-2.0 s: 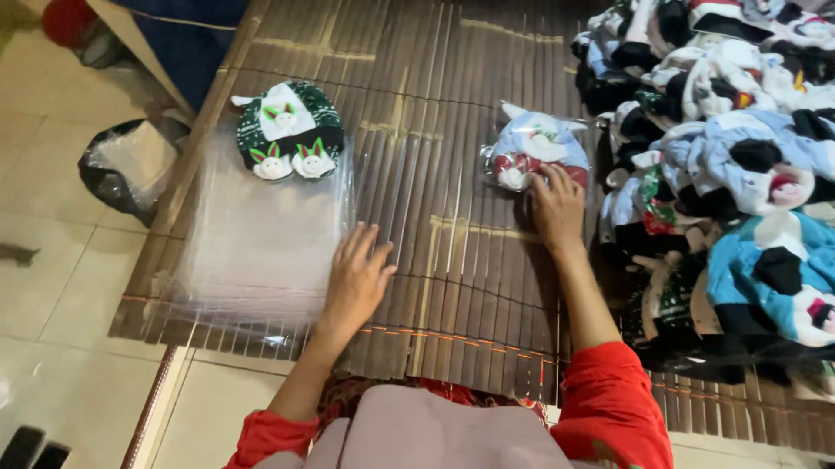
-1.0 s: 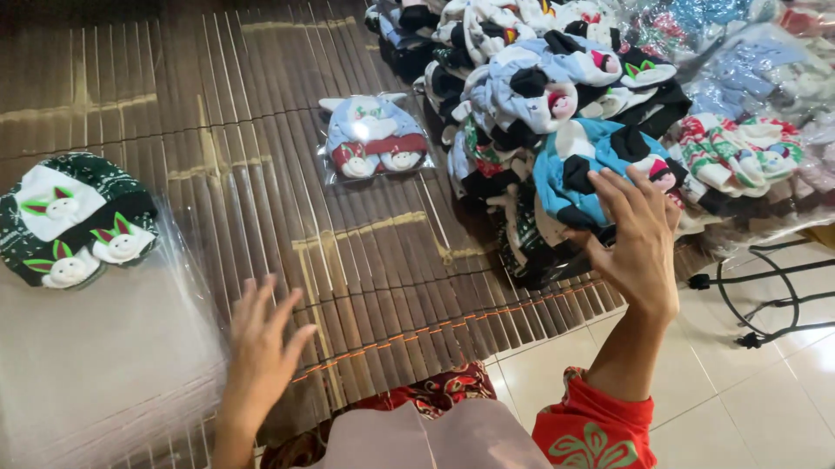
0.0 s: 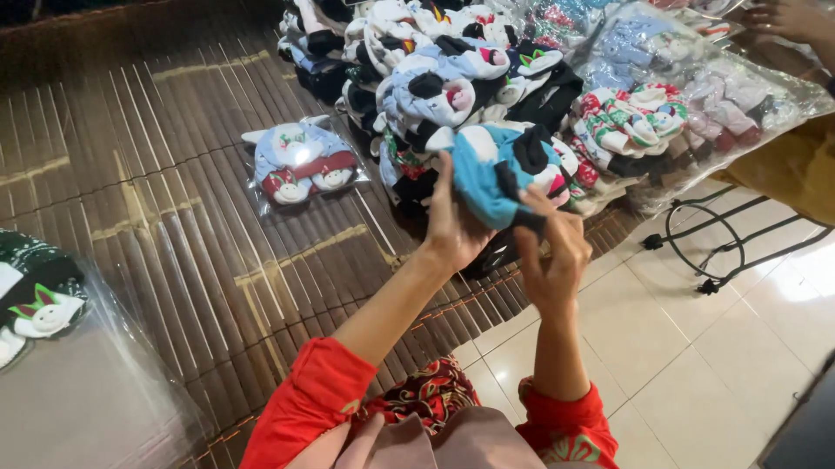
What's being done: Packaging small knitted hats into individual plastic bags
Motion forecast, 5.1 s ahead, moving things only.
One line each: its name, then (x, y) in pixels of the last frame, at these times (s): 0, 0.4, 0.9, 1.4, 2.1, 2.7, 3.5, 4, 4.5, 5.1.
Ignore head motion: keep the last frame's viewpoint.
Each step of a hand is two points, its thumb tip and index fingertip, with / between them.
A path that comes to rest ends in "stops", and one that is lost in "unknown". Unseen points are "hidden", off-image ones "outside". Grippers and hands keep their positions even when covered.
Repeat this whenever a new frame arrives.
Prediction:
turquoise and white baby hat with ears: (498, 172) (366, 262) (331, 290) (326, 291) (334, 295) (329, 287) (331, 282) stops
turquoise baby bootie with black cuff: (511, 193) (352, 292) (307, 318) (319, 331) (306, 318) (280, 314) (272, 313) (275, 318) (273, 313) (322, 308)
turquoise baby bootie with black cuff: (541, 164) (396, 256) (344, 279) (325, 277) (362, 267) (386, 252) hidden hidden hidden hidden
left hand: (440, 149)/(486, 156) (290, 233)/(346, 255) (277, 269)/(240, 236) (333, 337)/(320, 297) (290, 294)/(318, 294) (342, 298)/(337, 299) (343, 299)/(341, 296) (345, 319)/(350, 284) (332, 336)/(313, 278) (317, 330)/(302, 325)
right hand: (516, 228)/(520, 198) (358, 327)/(357, 293) (315, 351)/(308, 315) (336, 320)/(327, 289) (373, 289)/(370, 280) (403, 274)/(401, 265) (349, 310)/(344, 305) (365, 308)/(360, 311) (368, 322)/(348, 311) (338, 305)/(328, 291)

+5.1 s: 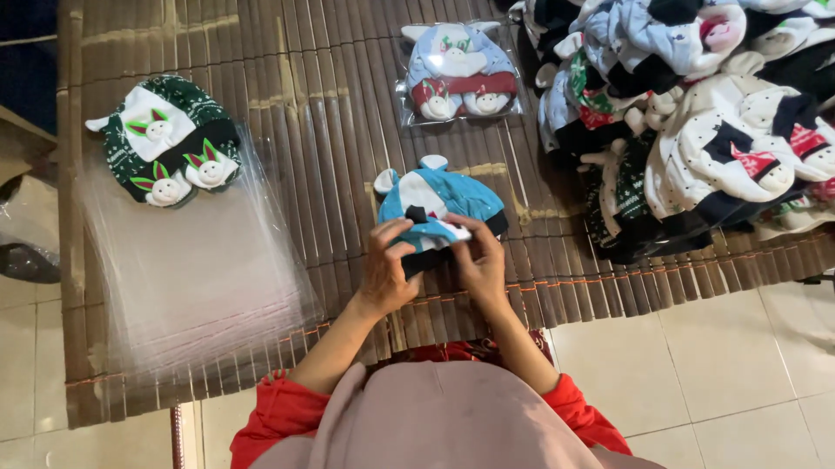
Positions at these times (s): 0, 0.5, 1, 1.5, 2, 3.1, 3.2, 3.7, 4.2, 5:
turquoise baby bootie with black cuff: (432, 234) (444, 253) (431, 276) (432, 276) (431, 276) (436, 273) (435, 273) (437, 265) (443, 260) (445, 267)
clear plastic bag: (198, 253) (198, 253) (198, 253) (198, 253) (198, 253) (198, 253) (198, 253) (198, 253) (198, 253) (199, 277)
left hand: (423, 256)/(416, 248) (423, 254)/(421, 246) (422, 253)/(420, 249) (433, 259)/(430, 253) (423, 265)/(428, 261) (429, 268)/(427, 260) (435, 274)/(430, 258) (429, 269)/(425, 254) (425, 272)/(428, 254) (401, 232)/(392, 202)
right hand: (453, 239)/(448, 222) (441, 276)/(446, 269) (429, 284)/(420, 268) (428, 287)/(433, 268) (435, 273)/(439, 268) (478, 250)/(495, 240) (477, 248)/(487, 242) (485, 224)/(508, 211) (485, 217)/(503, 201) (253, 288)/(255, 284)

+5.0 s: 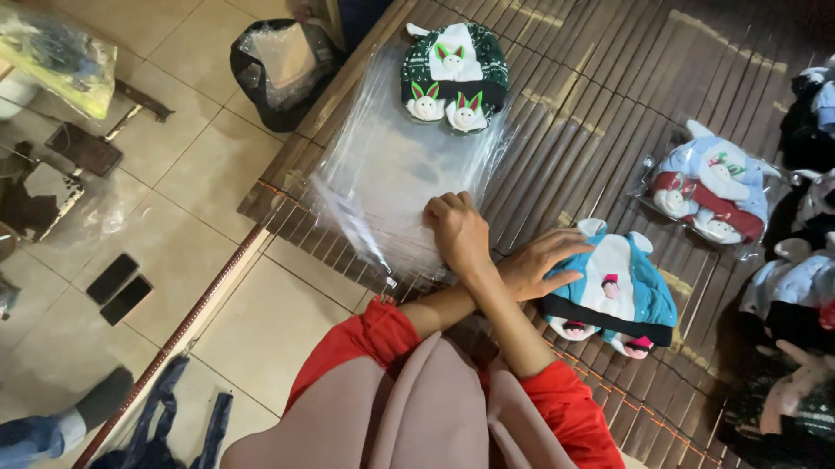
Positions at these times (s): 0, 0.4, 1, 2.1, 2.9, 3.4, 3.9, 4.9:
turquoise and white baby hat with ears: (611, 284) (607, 288) (607, 288) (614, 280) (665, 320) (668, 320) (719, 331) (720, 333)
turquoise baby bootie with black cuff: (571, 326) (571, 326) (571, 326) (566, 315) (622, 358) hidden hidden hidden
clear plastic bag: (402, 182) (397, 189) (426, 192) (560, 217) (569, 226) (573, 246) (598, 246) (608, 251)
left hand: (579, 275)/(595, 247) (510, 319)/(507, 309) (438, 151)/(441, 109) (565, 291)/(576, 248) (575, 300)/(602, 265) (543, 332)/(536, 301) (566, 310)/(564, 297) (566, 314)/(565, 308)
right hand: (428, 221)/(433, 220) (444, 198)/(441, 193) (457, 233)/(448, 230) (688, 314)/(715, 311) (698, 342)/(741, 330) (626, 346)/(683, 328) (711, 367)/(756, 350) (713, 366)/(758, 352)

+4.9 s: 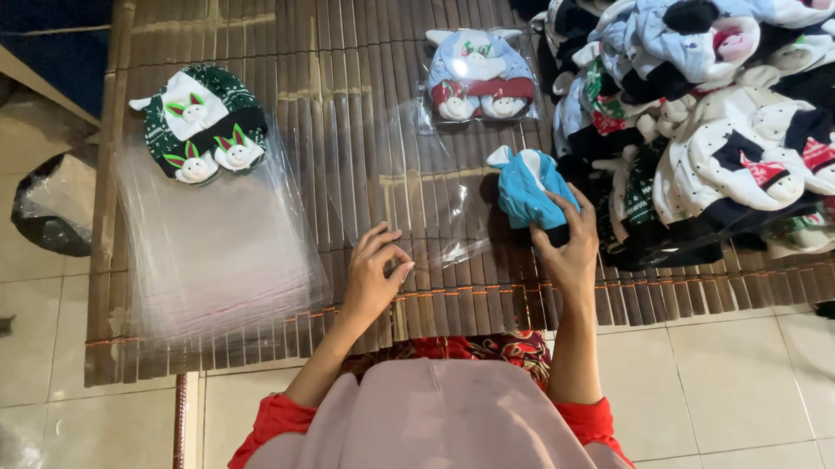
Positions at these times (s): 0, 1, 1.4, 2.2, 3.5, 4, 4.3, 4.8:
turquoise and white baby hat with ears: (535, 193) (538, 194) (503, 214) (453, 292) (445, 252) (450, 256) (452, 256) (453, 248)
turquoise baby bootie with black cuff: hidden hidden hidden hidden hidden (459, 314) (458, 315) (441, 306)
clear plastic bag: (407, 193) (408, 201) (404, 195) (397, 188) (427, 197) (437, 211) (420, 206) (431, 213)
left hand: (412, 265)/(405, 262) (410, 260)/(404, 260) (401, 266)/(414, 260) (406, 257)/(410, 225) (424, 287)/(450, 249) (417, 298)/(445, 260) (453, 299)/(441, 261) (432, 278)/(437, 258)
right hand: (530, 226)/(546, 194) (536, 229)/(552, 196) (507, 256)/(517, 217) (487, 333)/(456, 304) (464, 290)/(456, 251) (487, 259)/(478, 242) (501, 253)/(500, 234) (500, 257)/(508, 238)

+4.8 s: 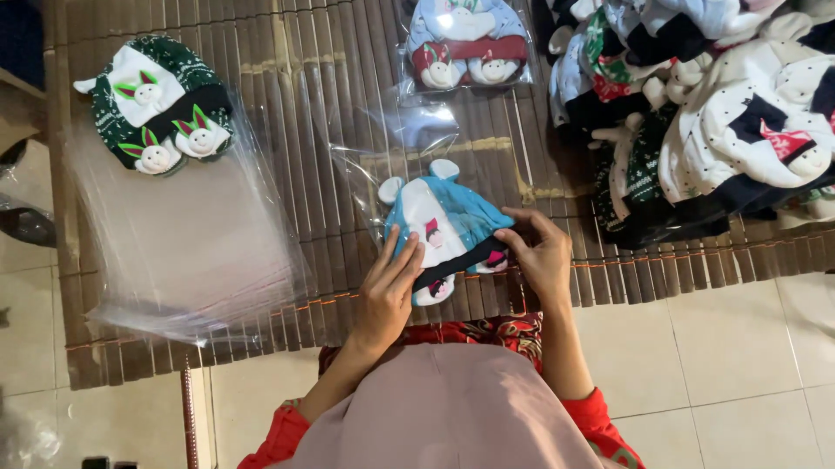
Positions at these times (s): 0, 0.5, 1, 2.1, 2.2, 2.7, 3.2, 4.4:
turquoise and white baby hat with ears: (444, 228) (437, 235) (441, 236) (440, 225) (440, 220) (443, 219) (439, 211) (436, 205)
turquoise baby bootie with black cuff: (433, 289) (425, 296) (424, 299) (425, 283) (426, 280) (429, 279) (423, 270) (412, 259)
turquoise baby bootie with black cuff: (491, 262) (482, 272) (483, 276) (482, 268) (481, 266) (478, 268) (472, 263) (472, 251)
clear plastic bag: (417, 193) (418, 194) (435, 194) (436, 190) (436, 188) (434, 181) (432, 177) (435, 189)
left hand: (422, 265)/(426, 244) (414, 282)/(356, 237) (416, 284)/(368, 237) (394, 265)/(361, 226) (394, 259)/(374, 222) (425, 274)/(415, 242) (429, 273)/(438, 261) (460, 320)/(448, 288)
right hand: (494, 235)/(502, 215) (492, 243)/(500, 211) (489, 242)/(507, 221) (497, 232)/(503, 225) (496, 229)/(502, 225) (490, 251)/(485, 227) (477, 266)/(474, 240) (446, 268)/(440, 248)

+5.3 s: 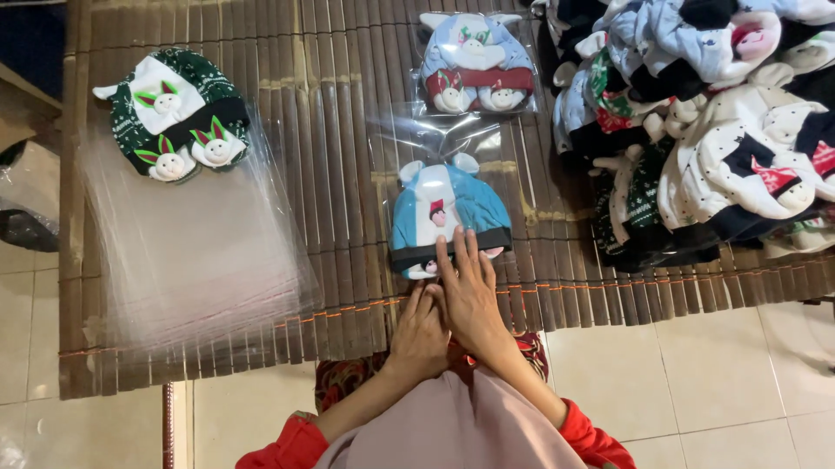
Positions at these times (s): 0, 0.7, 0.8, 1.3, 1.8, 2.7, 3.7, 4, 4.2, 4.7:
turquoise and white baby hat with ears: (449, 215) (452, 239) (450, 231) (437, 186) stops
turquoise baby bootie with black cuff: (420, 270) (426, 295) (421, 289) (413, 238) (424, 244) (423, 245) (428, 251) stops
turquoise baby bootie with black cuff: (489, 253) (491, 274) (489, 268) (475, 225) (481, 231) stops
clear plastic bag: (444, 202) (441, 216) (441, 214) (439, 212) (448, 222) (443, 222) stops
left hand: (452, 329)/(454, 301) (461, 356)/(463, 324) (459, 359)/(465, 325) (467, 361)/(465, 322) (463, 356)/(466, 354) (440, 296)/(411, 226) (470, 284)/(458, 225) (483, 239)/(479, 186) (482, 233)/(481, 184) (479, 216)/(485, 183)
right hand: (427, 285)/(439, 238) (431, 294)/(440, 245) (428, 288)/(439, 239) (413, 230)/(426, 189) (455, 297)/(459, 256) (434, 273)/(428, 256) (469, 268)/(480, 239) (477, 265)/(476, 237) (479, 263)/(472, 230) (479, 276)/(470, 246)

